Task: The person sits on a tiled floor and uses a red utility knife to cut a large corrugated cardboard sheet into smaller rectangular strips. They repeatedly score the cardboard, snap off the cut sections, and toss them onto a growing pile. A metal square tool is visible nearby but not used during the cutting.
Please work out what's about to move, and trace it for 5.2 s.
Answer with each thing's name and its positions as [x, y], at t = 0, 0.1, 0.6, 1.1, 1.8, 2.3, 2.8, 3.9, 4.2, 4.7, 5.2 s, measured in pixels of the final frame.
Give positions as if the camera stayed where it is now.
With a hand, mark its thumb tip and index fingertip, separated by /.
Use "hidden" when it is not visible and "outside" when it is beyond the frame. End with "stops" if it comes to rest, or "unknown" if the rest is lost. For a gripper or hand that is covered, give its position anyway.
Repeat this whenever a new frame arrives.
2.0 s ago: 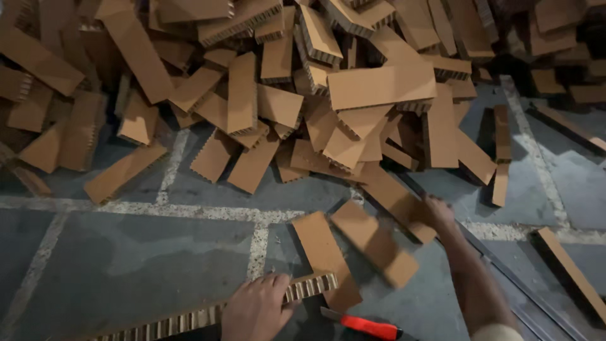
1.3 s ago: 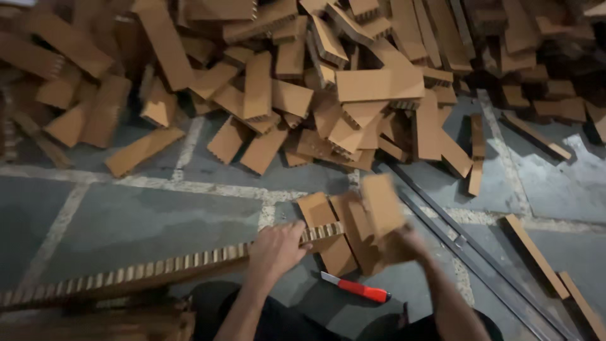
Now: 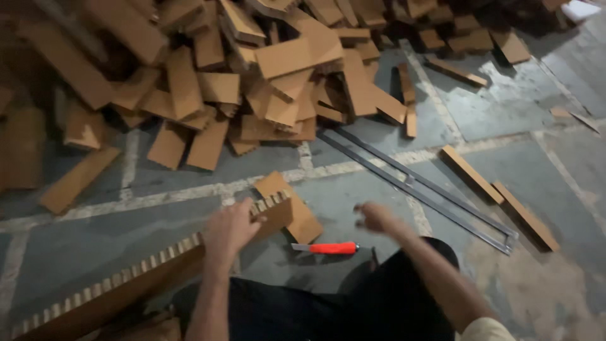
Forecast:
red utility knife: [329, 248] [329, 248] [310, 255] [325, 267] [297, 241] [274, 223] [269, 209] [294, 232] [315, 219] [312, 218] [333, 184]
large honeycomb cardboard sheet: [156, 279] [154, 278] [115, 301] [141, 273] [140, 277] [142, 270] [143, 269] [124, 289] [105, 301] [102, 295] [134, 276]
flat cardboard strip: [292, 210] [292, 210] [292, 210] [292, 210] [292, 210] [292, 210] [292, 210] [292, 210] [315, 193] [316, 173] [319, 176]
cut cardboard strip: hidden hidden hidden hidden hidden hidden hidden [246, 196] [265, 185] [222, 170] [222, 170]
left hand: [266, 218]/[248, 213] [264, 219]/[246, 215] [225, 238]/[215, 212] [244, 217]/[231, 199] [255, 203]/[241, 192] [255, 205]/[240, 193] [254, 205]/[239, 192] [227, 231]/[219, 218] [189, 254]/[197, 235] [202, 235]/[194, 225] [228, 222]/[224, 211]
right hand: [355, 227]/[352, 211] [344, 251]/[340, 231] [312, 255]/[310, 249] [327, 274]/[324, 246] [317, 244]/[317, 220] [297, 227]/[292, 198] [294, 225]/[288, 193] [309, 237]/[299, 219] [319, 223]/[316, 206] [320, 220]/[315, 202] [338, 191]/[331, 174]

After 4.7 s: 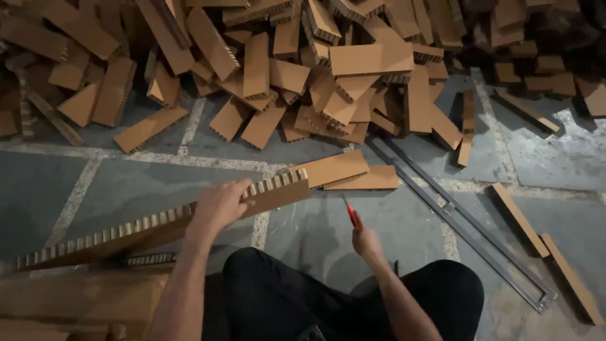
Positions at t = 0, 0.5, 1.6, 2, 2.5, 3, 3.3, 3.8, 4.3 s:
red utility knife: [353, 217] [381, 191] [382, 218] [352, 195] [341, 192] [337, 186] [333, 225] [341, 226] [384, 214]
large honeycomb cardboard sheet: [166, 227] [191, 221] [213, 213] [224, 210] [225, 213] [224, 213] [225, 216] [210, 216] [215, 215]
flat cardboard strip: [365, 178] [369, 180] [310, 222] stops
cut cardboard strip: hidden hidden hidden hidden hidden hidden hidden [332, 167] [331, 144]
left hand: [254, 203]/[249, 192] [277, 198]/[275, 187] [299, 191]/[298, 171] [315, 189]/[311, 172] [313, 187]/[308, 170] [313, 186]/[307, 170] [313, 187]/[308, 169] [312, 185]/[308, 166] [277, 196]/[273, 177]
right hand: [357, 225]/[357, 206] [382, 201]/[379, 183] [377, 237]/[391, 217] [351, 223]/[357, 197] [343, 221]/[344, 191] [337, 213]/[342, 183] [336, 248]/[335, 221] [350, 226]/[351, 203] [377, 233]/[391, 208]

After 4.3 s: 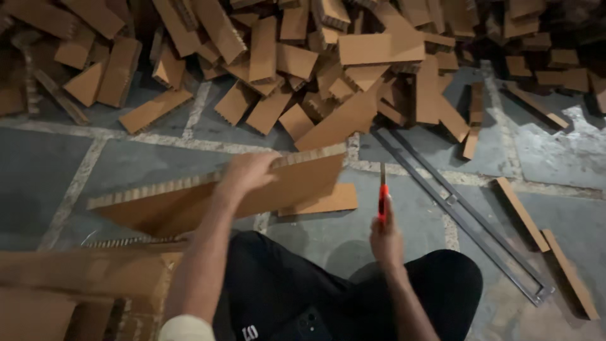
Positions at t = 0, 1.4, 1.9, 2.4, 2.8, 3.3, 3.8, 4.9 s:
red utility knife: [383, 201] [336, 213] [399, 181] [352, 185] [338, 172] [336, 179] [330, 215] [373, 193]
large honeycomb cardboard sheet: [216, 197] [249, 192] [241, 197] [268, 187] [265, 185] [268, 186] [268, 185] [291, 177]
cut cardboard strip: hidden hidden [353, 87] [342, 117] stops
left hand: [277, 180]/[274, 161] [308, 169]/[302, 153] [307, 172]/[306, 156] [300, 170]/[295, 154] [302, 169]/[294, 154] [303, 167]/[295, 151] stops
right hand: [375, 220]/[390, 196] [342, 236]/[338, 210] [385, 199]/[397, 177] [347, 207]/[357, 182] [337, 199]/[342, 170] [334, 204]/[339, 175] [339, 243]/[333, 216] [364, 213]/[379, 189]

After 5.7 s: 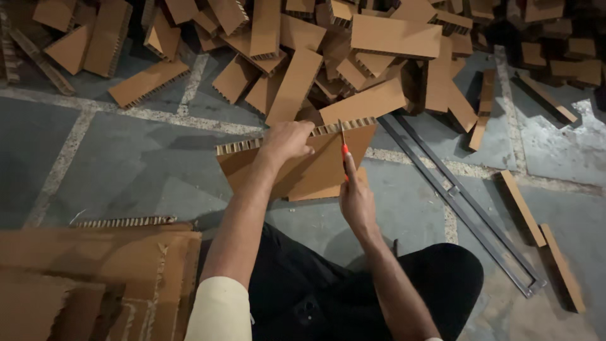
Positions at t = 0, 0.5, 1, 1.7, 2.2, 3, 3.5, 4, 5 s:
red utility knife: [346, 156] [337, 184] [364, 190] [375, 176] [341, 162] [332, 181] [338, 199] [388, 177] [348, 156]
large honeycomb cardboard sheet: [295, 166] [295, 168] [280, 170] [308, 166] [311, 165] [310, 166] [294, 167] [337, 156] [330, 159]
cut cardboard strip: hidden hidden [345, 118] [362, 93] stops
cut cardboard strip: hidden hidden hidden hidden hidden hidden [339, 138] [350, 43] [350, 43]
left hand: [311, 151]/[304, 134] [312, 154]/[305, 137] [312, 152]/[305, 136] [311, 160]/[313, 135] [316, 153]/[320, 128] [316, 154]/[314, 133] [317, 151]/[316, 129] [332, 155]/[331, 131] [321, 153]/[321, 130]
right hand: [346, 183]/[351, 151] [339, 211]/[341, 183] [366, 196]/[374, 170] [367, 198]/[380, 174] [339, 189]/[345, 158] [333, 209]/[335, 180] [347, 202]/[347, 177] [376, 196]/[396, 172] [349, 185]/[355, 153]

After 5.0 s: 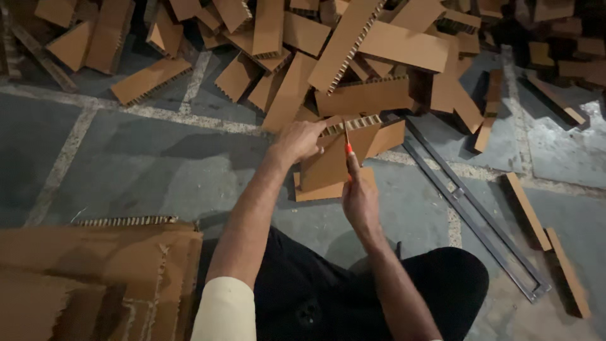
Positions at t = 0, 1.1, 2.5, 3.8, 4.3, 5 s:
red utility knife: [348, 153] [382, 179] [418, 164] stops
large honeycomb cardboard sheet: [329, 156] [323, 155] [353, 138] [329, 140] [336, 164] [341, 164]
cut cardboard strip: [386, 138] [386, 138] [386, 138] [335, 160] [343, 173] [346, 172]
cut cardboard strip: hidden [345, 124] [308, 141] hidden hidden hidden
left hand: [321, 150]/[321, 127] [316, 144]/[318, 119] [356, 148]/[341, 133] [324, 161]/[313, 135] [335, 185]/[336, 151] [330, 185]/[336, 152]
right hand: [348, 183]/[355, 151] [384, 198]/[384, 168] [405, 182]/[427, 159] [406, 184]/[427, 160] [406, 183]/[428, 159] [404, 184]/[422, 158]

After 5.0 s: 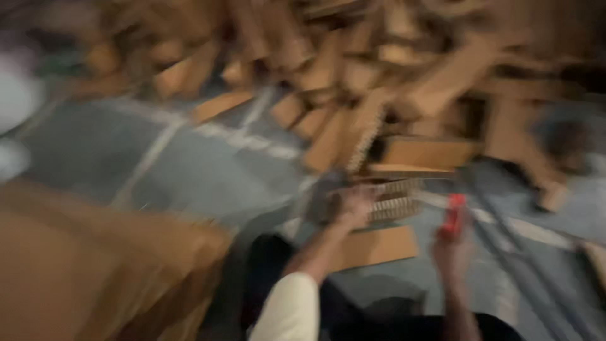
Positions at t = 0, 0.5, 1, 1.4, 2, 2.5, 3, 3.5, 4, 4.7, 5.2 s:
red utility knife: [454, 214] [452, 219] [473, 219] [479, 218] [464, 214] [461, 212] [461, 216] [461, 217] [453, 210] [454, 212] [449, 216]
large honeycomb cardboard sheet: [377, 202] [376, 211] [371, 226] [401, 54] hidden hidden hidden hidden hidden hidden hidden
cut cardboard strip: [381, 210] [378, 226] [375, 237] [405, 70] hidden hidden hidden hidden hidden hidden hidden
cut cardboard strip: [327, 142] [327, 142] [327, 142] [327, 142] [327, 142] [327, 142] [327, 142] [327, 142] [327, 142] [360, 154] [347, 150]
cut cardboard strip: [426, 154] [426, 154] [426, 154] [426, 154] [432, 154] [424, 183] [422, 203] hidden hidden hidden hidden
cut cardboard strip: [365, 131] [365, 131] [365, 131] [365, 131] [365, 131] [365, 131] [365, 131] [353, 154] [357, 156] [361, 143] [348, 143]
left hand: [363, 222]/[373, 189] [368, 235]/[380, 203] [352, 242]/[378, 207] [361, 63]/[382, 34] [402, 173]/[403, 148] [403, 198]/[398, 176] [388, 224]/[387, 199] [354, 180]/[334, 168] [365, 180]/[364, 182] [369, 154]/[367, 158] [356, 162]/[348, 162]
right hand: [440, 232]/[462, 207] [441, 233]/[456, 211] [457, 234]/[485, 213] [461, 233]/[491, 213] [449, 230]/[475, 210] [446, 230]/[471, 207] [447, 234]/[471, 211] [447, 234]/[471, 211] [440, 225]/[463, 207] [442, 229]/[466, 210] [438, 234]/[457, 211]

